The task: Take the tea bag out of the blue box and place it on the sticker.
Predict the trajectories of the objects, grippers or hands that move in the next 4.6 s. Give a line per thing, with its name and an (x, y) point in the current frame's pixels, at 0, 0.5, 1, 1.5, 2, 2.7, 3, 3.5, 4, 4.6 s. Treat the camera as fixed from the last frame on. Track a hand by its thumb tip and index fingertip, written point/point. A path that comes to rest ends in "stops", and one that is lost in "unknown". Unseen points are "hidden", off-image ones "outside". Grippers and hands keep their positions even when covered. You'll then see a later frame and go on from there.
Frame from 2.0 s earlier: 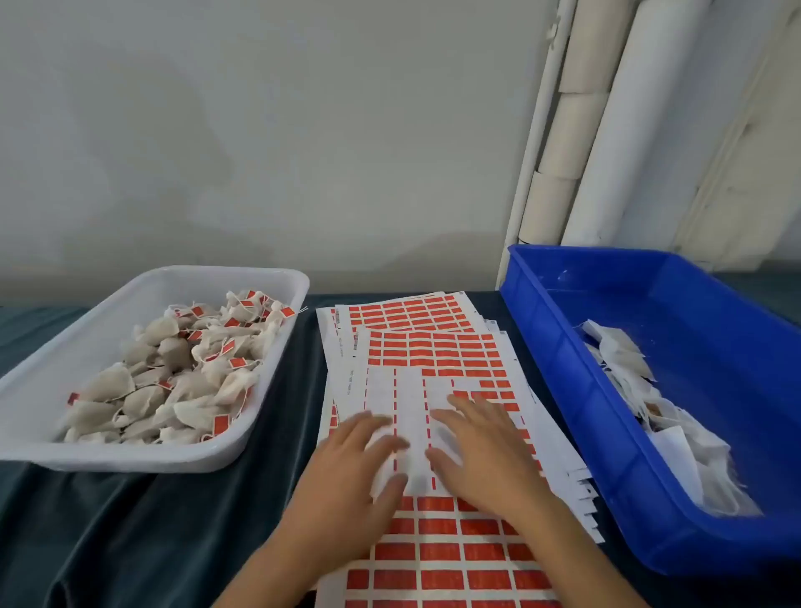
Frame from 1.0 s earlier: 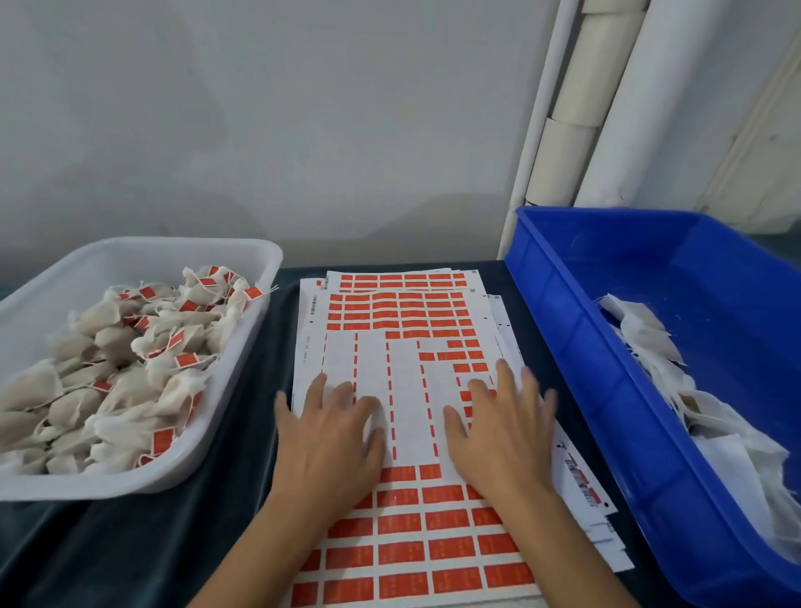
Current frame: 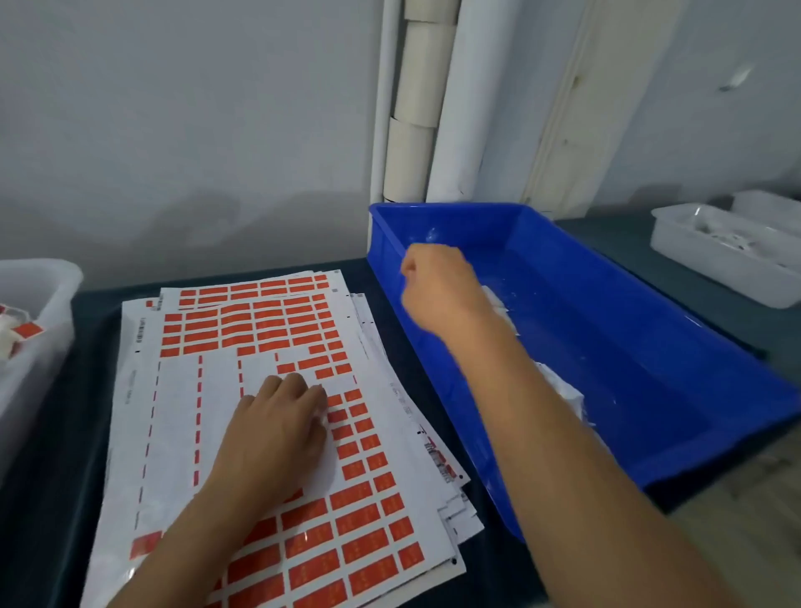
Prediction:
white tea bag with string: (496, 305) (476, 300) (464, 305) (261, 380) (216, 393) (234, 382) (246, 390) (237, 398) (232, 403) (252, 404)
left hand: (330, 414)/(326, 393) (337, 423)/(331, 401) (337, 420)/(333, 397) (259, 368)/(259, 353) (224, 390)/(240, 393) (223, 375)/(249, 407) (222, 375)/(248, 416) (211, 376)/(242, 390) (212, 380)/(246, 393) (233, 388)/(253, 413)
right hand: (419, 285)/(416, 283) (488, 347)/(478, 338) (482, 287)/(481, 293) (248, 342)/(238, 342) (183, 376)/(179, 370) (221, 333)/(216, 342) (256, 284)/(255, 302) (273, 315)/(268, 321) (227, 368)/(215, 339) (273, 362)/(264, 362)

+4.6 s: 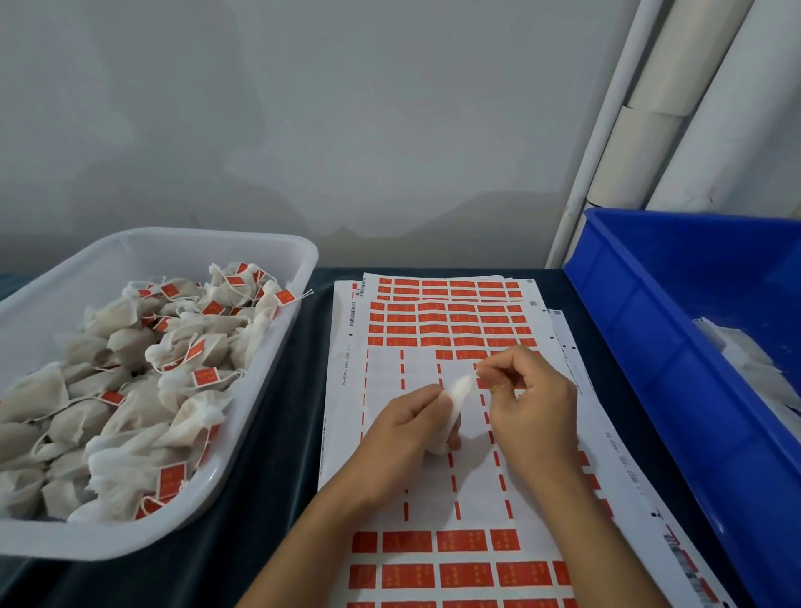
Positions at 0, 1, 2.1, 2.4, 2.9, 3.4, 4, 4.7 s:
white tea bag with string: (451, 411) (428, 406) (415, 397) (413, 395) (422, 396) (418, 390) (421, 399) (435, 402)
left hand: (451, 395)/(464, 426) (447, 397)/(449, 410) (428, 385)/(435, 393) (428, 380)/(439, 390) (440, 380)/(452, 405) (431, 375)/(449, 401) (437, 389)/(449, 409) (446, 395)/(463, 396)
right hand: (481, 373)/(480, 372) (445, 389)/(442, 389) (437, 398)/(432, 398) (432, 396)/(429, 388) (442, 382)/(442, 377) (436, 398)/(435, 382) (435, 402)/(441, 396) (471, 372)/(480, 374)

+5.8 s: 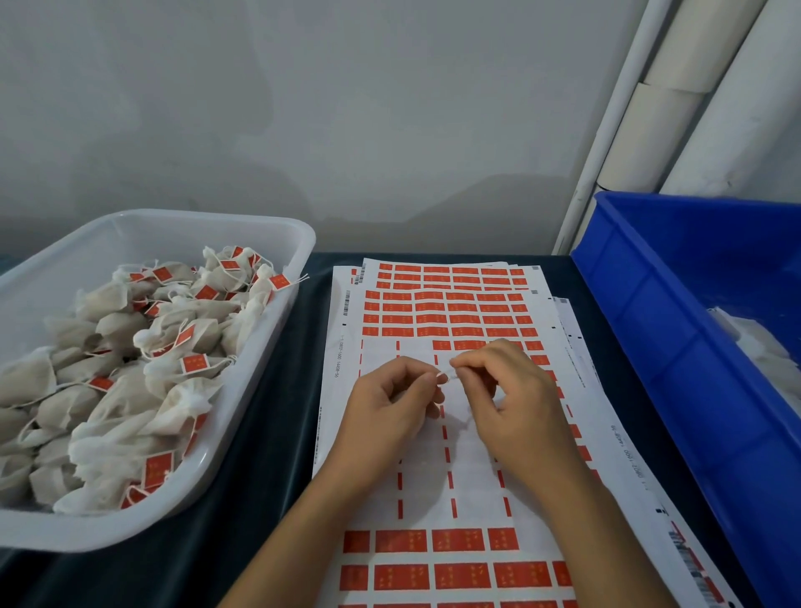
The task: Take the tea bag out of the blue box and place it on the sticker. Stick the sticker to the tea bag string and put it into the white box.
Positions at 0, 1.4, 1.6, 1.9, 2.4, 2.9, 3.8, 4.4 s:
white tea bag with string: (423, 414) (403, 422) (404, 421) (404, 422) stops
left hand: (432, 368)/(448, 380) (395, 376)/(416, 382) (395, 376)/(416, 380) (396, 376)/(417, 381) (396, 374)/(413, 379) (397, 375)/(415, 380) (402, 384)/(420, 387) (398, 380)/(422, 386)
right hand: (460, 374)/(453, 365) (425, 332)/(458, 335) (426, 329)/(455, 332) (429, 329)/(454, 333) (434, 328)/(443, 340) (443, 326)/(448, 332) (432, 323)/(451, 322) (421, 322)/(439, 324)

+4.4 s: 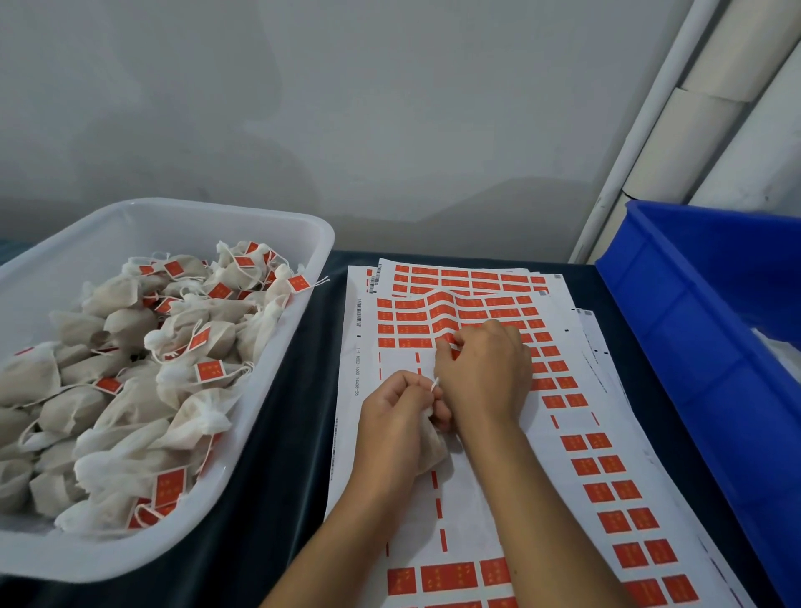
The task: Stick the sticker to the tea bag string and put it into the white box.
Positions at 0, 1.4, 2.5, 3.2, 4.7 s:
white tea bag with string: (431, 444) (431, 442) (429, 435) (454, 446) (451, 460)
small red sticker: (433, 342) (433, 341) (487, 378) (489, 369) (473, 374)
left hand: (420, 393)/(447, 401) (423, 386)/(448, 398) (434, 362)/(445, 375) (447, 375)/(463, 384) (462, 385)/(483, 384)
right hand: (442, 330)/(460, 332) (439, 329)/(448, 321) (495, 367)/(497, 343) (496, 383)/(473, 373) (475, 384)/(482, 386)

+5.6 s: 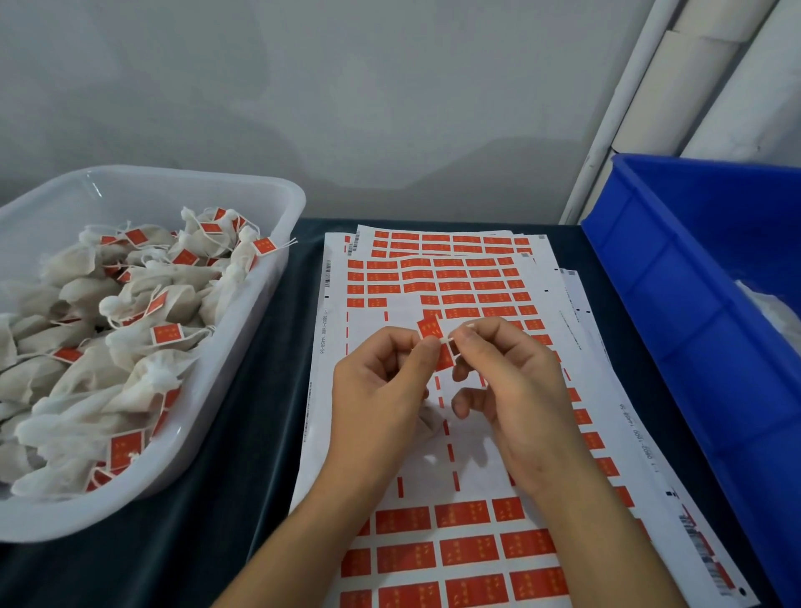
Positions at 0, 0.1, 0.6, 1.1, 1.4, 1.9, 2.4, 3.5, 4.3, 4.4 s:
white tea bag with string: (425, 422) (425, 422) (429, 423) (408, 402) (408, 396) (403, 443) (401, 443) (400, 443) (412, 435) (412, 434)
small red sticker: (434, 341) (433, 341) (436, 337) (444, 337) (443, 347) (451, 364) (450, 366) (441, 363) (442, 370) (440, 370)
left hand: (431, 336)/(441, 350) (430, 336)/(440, 350) (436, 338)/(446, 348) (450, 348)/(449, 334) (443, 347)/(441, 329) (443, 355)/(447, 361) (441, 358)/(446, 364) (429, 351)/(437, 374) (430, 354)/(439, 367) (427, 355)/(437, 364)
right hand: (457, 334)/(444, 341) (459, 333)/(446, 337) (452, 339)/(442, 343) (460, 340)/(449, 344) (465, 333)/(462, 333) (464, 338)/(459, 342) (461, 339)/(458, 346) (447, 361)/(443, 335) (444, 356)/(440, 358) (443, 358)/(438, 364)

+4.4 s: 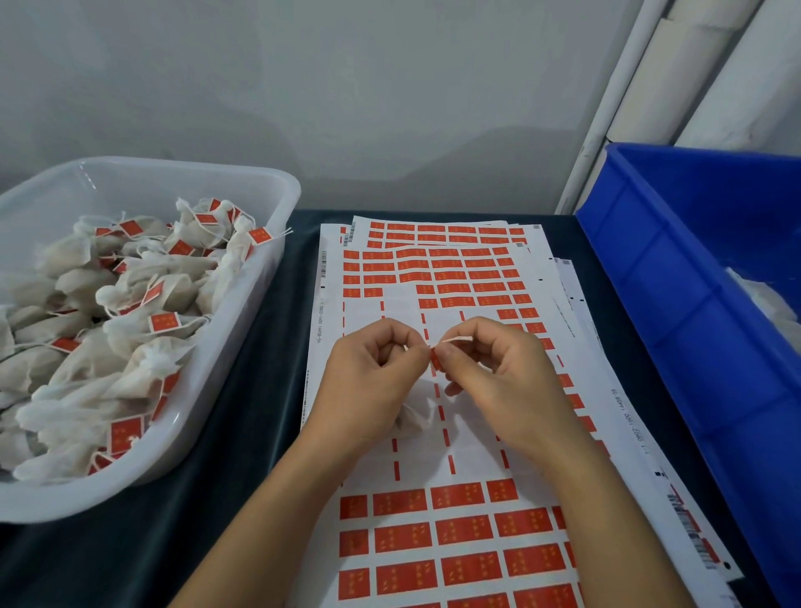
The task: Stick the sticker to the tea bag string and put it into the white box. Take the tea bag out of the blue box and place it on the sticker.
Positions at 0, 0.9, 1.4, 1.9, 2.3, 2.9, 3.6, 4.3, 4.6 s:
white tea bag with string: (408, 420) (415, 417) (387, 407) (131, 279) (161, 313) (139, 334) stops
white tea bag with string: hidden hidden hidden hidden hidden outside outside outside (630, 245)
small red sticker: (436, 357) (438, 360) (422, 338) (165, 238) (147, 287) (160, 325) stops
left hand: (422, 342)/(432, 350) (427, 346)/(437, 356) (400, 359)/(381, 369) (80, 224)/(72, 229) (130, 279)/(140, 277) (504, 362)/(498, 326) (509, 389)/(488, 358) (515, 385)/(496, 345) (526, 350)/(494, 281)
right hand: (438, 345)/(433, 350) (440, 347)/(436, 353) (421, 331)/(421, 333) (128, 248)/(96, 253) (131, 245)/(104, 248) (480, 340)/(475, 323) (771, 325)/outside outside (623, 214)/(627, 206)

